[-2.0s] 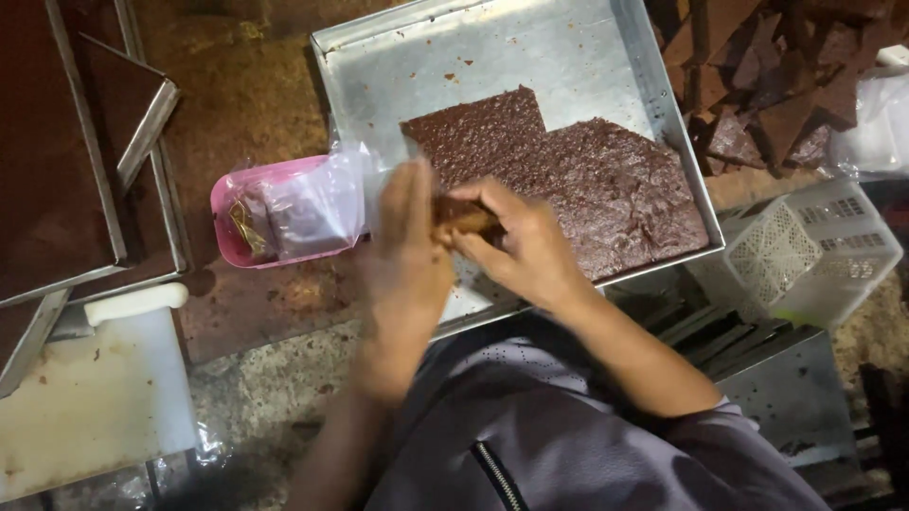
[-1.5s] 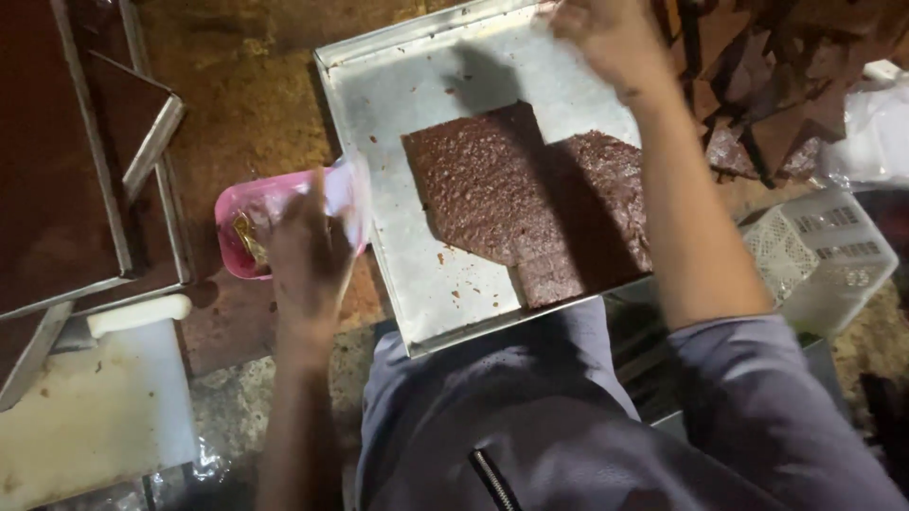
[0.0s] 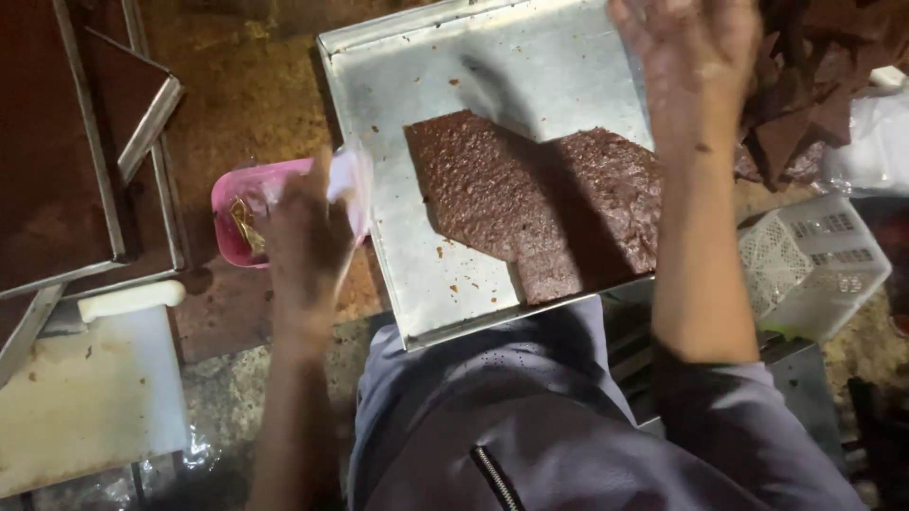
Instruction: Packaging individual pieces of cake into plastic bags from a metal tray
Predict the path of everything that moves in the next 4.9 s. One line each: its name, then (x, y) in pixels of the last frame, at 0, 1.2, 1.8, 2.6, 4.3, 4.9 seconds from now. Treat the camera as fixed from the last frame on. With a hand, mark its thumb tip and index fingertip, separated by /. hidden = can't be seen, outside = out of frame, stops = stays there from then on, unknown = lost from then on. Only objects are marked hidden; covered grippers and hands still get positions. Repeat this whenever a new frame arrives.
triangular brown cake slice: hidden hidden (469, 107) (440, 150) hidden hidden
triangular brown cake slice: hidden hidden hidden hidden (494, 181) (520, 179)
clear plastic bag: (338, 179) (438, 167) hidden hidden hidden hidden
clear plastic bag: hidden hidden (340, 181) (458, 162) hidden hidden
left hand: (358, 198)/(340, 159) (473, 247)/(493, 181) (342, 193)/(345, 200) (493, 237)/(514, 167) (346, 196)/(335, 157) (330, 204)/(343, 186)
right hand: (578, 67)/(567, 61) (481, 147)/(460, 127) (463, 137)/(477, 110) (490, 212)/(487, 201) (504, 88)/(481, 50) (525, 191)/(528, 126)

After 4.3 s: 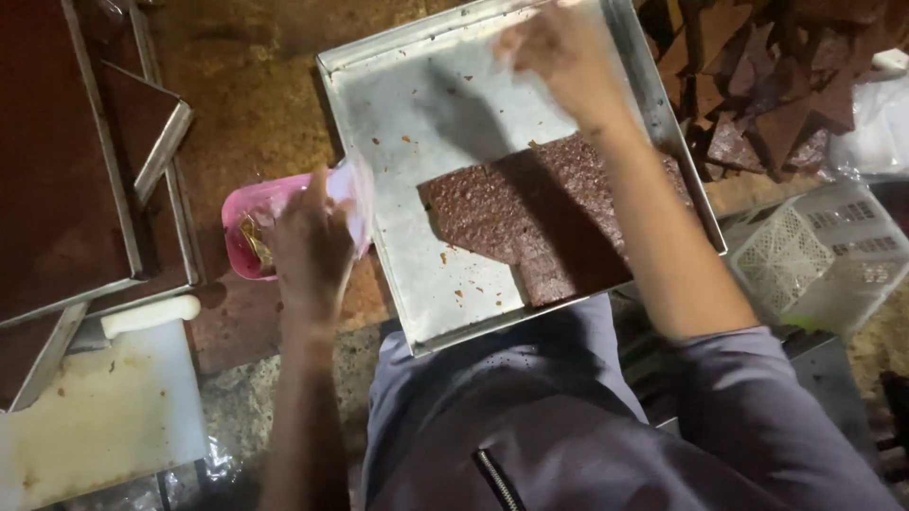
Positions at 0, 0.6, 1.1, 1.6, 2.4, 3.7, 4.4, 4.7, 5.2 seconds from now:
triangular brown cake slice: (490, 187) (512, 185) (468, 173) hidden hidden hidden hidden hidden hidden
triangular brown cake slice: hidden hidden hidden hidden hidden (461, 267) (501, 229) (511, 218) hidden
clear plastic bag: hidden (335, 197) (463, 176) hidden hidden hidden hidden hidden hidden
clear plastic bag: hidden hidden hidden (347, 189) (368, 149) hidden hidden hidden hidden
clear plastic bag: hidden hidden hidden hidden hidden (332, 195) (393, 155) (470, 220) hidden
left hand: (345, 209)/(334, 172) (332, 218)/(343, 199) (486, 257)/(495, 178) (350, 205)/(335, 167) (444, 231)/(431, 162) (324, 227)/(336, 210) (475, 242)/(457, 166) (484, 254)/(481, 167) (513, 275)/(553, 209)
right hand: (494, 96)/(469, 61) (517, 196)/(517, 132) (491, 235)/(499, 211) (579, 73)/(581, 39) (483, 247)/(476, 202) (460, 290)/(464, 252) (523, 243)/(518, 208) (535, 227)/(551, 199) (517, 290)/(513, 280)

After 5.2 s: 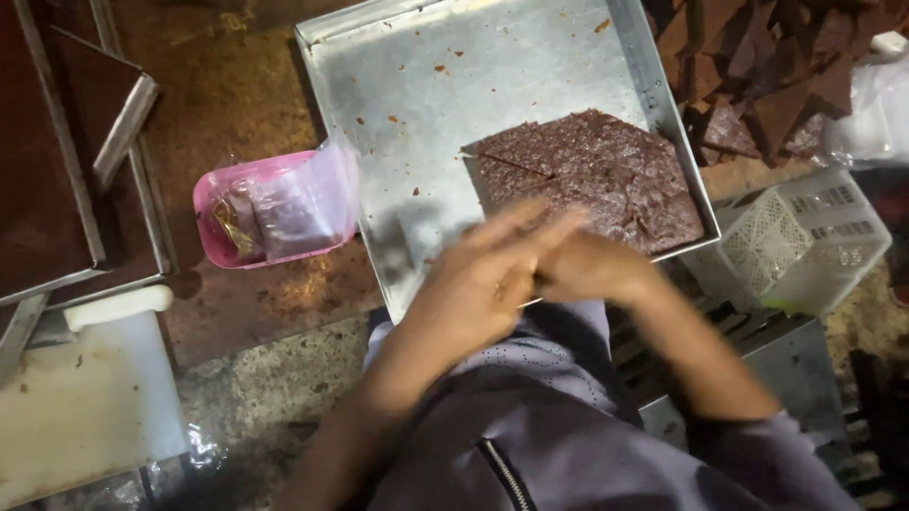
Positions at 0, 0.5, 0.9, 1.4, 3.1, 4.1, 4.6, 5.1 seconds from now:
triangular brown cake slice: (517, 148) (509, 153) (522, 190) (448, 162) hidden hidden hidden hidden
triangular brown cake slice: (579, 138) (579, 138) (579, 138) (579, 138) (579, 138) (492, 187) (436, 158) hidden
clear plastic bag: hidden (321, 173) (307, 144) (462, 163) hidden hidden hidden hidden
clear plastic bag: hidden hidden hidden hidden (333, 174) (381, 113) (458, 159) hidden
left hand: (510, 270)/(553, 203) (319, 204)/(324, 202) (372, 215)/(375, 170) (503, 255)/(534, 178) (340, 192)/(326, 160) (459, 223)/(447, 130) (491, 242)/(516, 177) (327, 211)/(324, 168)
right hand: (512, 284)/(508, 273) (521, 182)/(504, 135) (544, 211)/(539, 139) (502, 257)/(488, 225) (597, 71)/(615, 53) (499, 198)/(508, 170) (487, 234)/(486, 223) (692, 94)/(683, 86)

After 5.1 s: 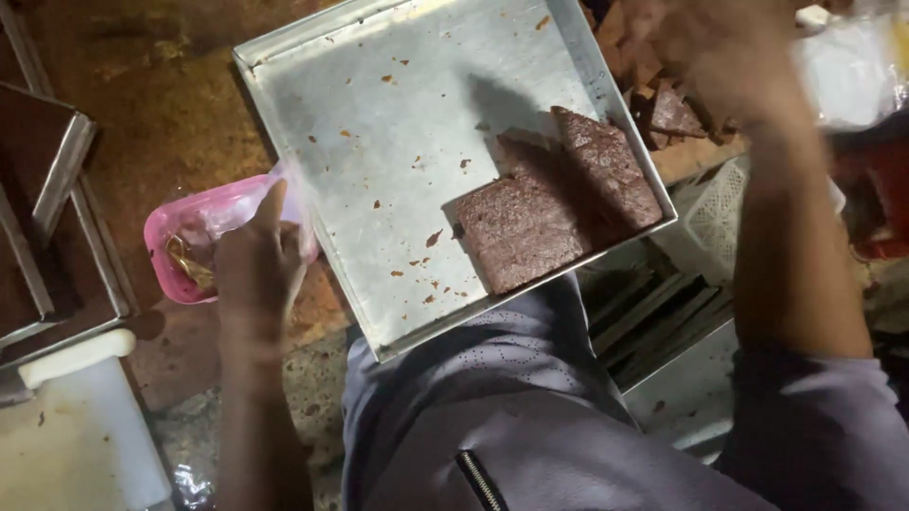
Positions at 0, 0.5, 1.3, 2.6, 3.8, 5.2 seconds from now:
triangular brown cake slice: (585, 136) (509, 133) hidden hidden hidden hidden
clear plastic bag: (277, 199) (271, 173) hidden hidden hidden hidden
left hand: (287, 230)/(278, 187) (326, 227)/(328, 184) (290, 224)/(289, 180) (289, 230)/(277, 188) (292, 232)/(267, 188) (272, 221)/(266, 181)
right hand: (633, 76)/(625, 68) (530, 160)/(509, 123) (634, 145)/(578, 118) (569, 119)/(542, 88) (596, 141)/(598, 133) (606, 147)/(568, 125)

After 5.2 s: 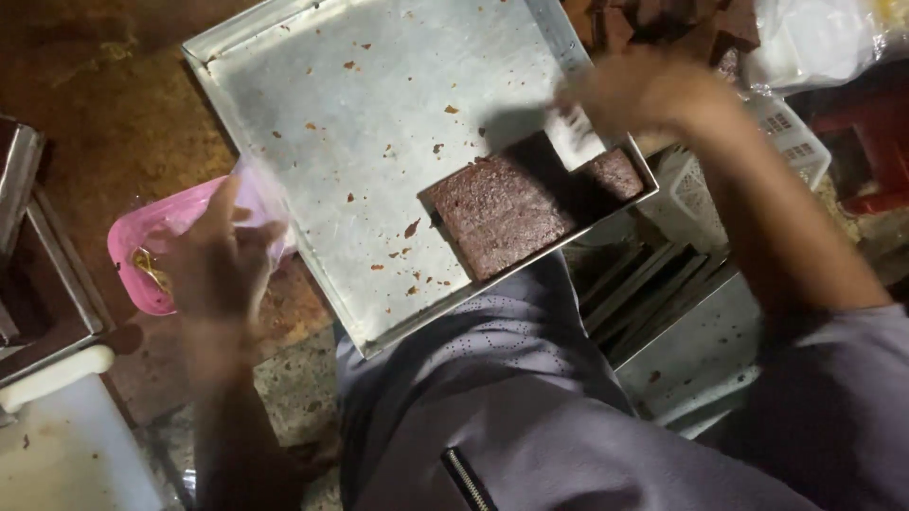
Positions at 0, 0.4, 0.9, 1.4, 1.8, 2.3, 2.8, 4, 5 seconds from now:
triangular brown cake slice: (582, 185) (574, 134) (382, 171) hidden hidden hidden hidden hidden hidden
triangular brown cake slice: (528, 166) (528, 166) (528, 166) (528, 166) (519, 151) (375, 159) hidden hidden hidden
triangular brown cake slice: hidden hidden hidden (540, 196) (540, 196) (540, 196) (540, 196) (430, 231) (392, 200)
clear plastic bag: (256, 196) (244, 189) (414, 166) hidden hidden hidden hidden hidden hidden
clear plastic bag: hidden hidden hidden (258, 187) (265, 158) (398, 149) hidden hidden hidden
clear plastic bag: hidden hidden hidden hidden hidden hidden (262, 189) (289, 158) (403, 186)
left hand: (247, 224)/(236, 183) (251, 215)/(255, 202) (464, 235)/(476, 153) (264, 226)/(256, 185) (299, 224)/(303, 171) (458, 239)/(459, 151) (270, 227)/(254, 187) (385, 238)/(345, 158) (451, 254)/(476, 208)
right hand: (585, 124)/(545, 103) (581, 160)/(569, 119) (459, 208)/(445, 180) (545, 147)/(521, 110) (528, 174)/(527, 113) (444, 204)/(432, 170) (553, 148)/(546, 131) (451, 254)/(423, 219) (447, 242)/(440, 241)

